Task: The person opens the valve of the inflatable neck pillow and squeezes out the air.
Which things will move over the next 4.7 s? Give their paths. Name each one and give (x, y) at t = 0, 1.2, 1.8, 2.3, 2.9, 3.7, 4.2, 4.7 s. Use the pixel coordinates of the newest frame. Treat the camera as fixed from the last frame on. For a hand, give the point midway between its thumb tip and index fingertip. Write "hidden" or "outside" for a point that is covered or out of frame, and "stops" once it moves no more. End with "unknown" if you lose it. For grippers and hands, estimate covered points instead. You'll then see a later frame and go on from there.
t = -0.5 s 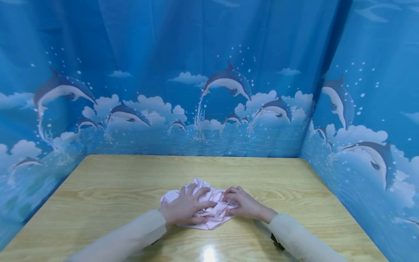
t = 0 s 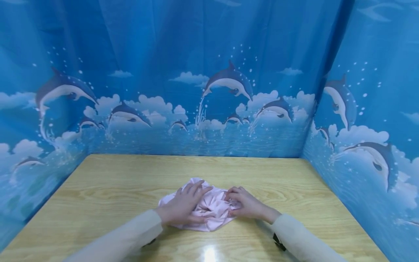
left hand: (210, 204) (194, 200) (187, 195) (187, 195) (192, 198) (183, 189) (180, 189) (176, 199)
right hand: (226, 209) (228, 207) (232, 204) (233, 199) (229, 190) (239, 186) (238, 186) (230, 199)

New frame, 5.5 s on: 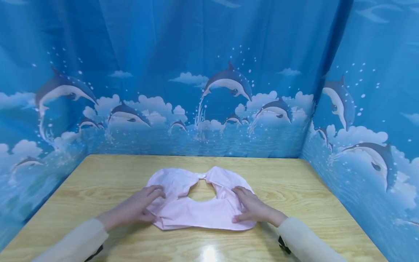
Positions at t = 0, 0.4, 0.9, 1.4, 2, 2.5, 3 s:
left hand: (161, 210) (155, 219) (147, 225) (163, 205) (174, 196) (175, 198) (169, 202)

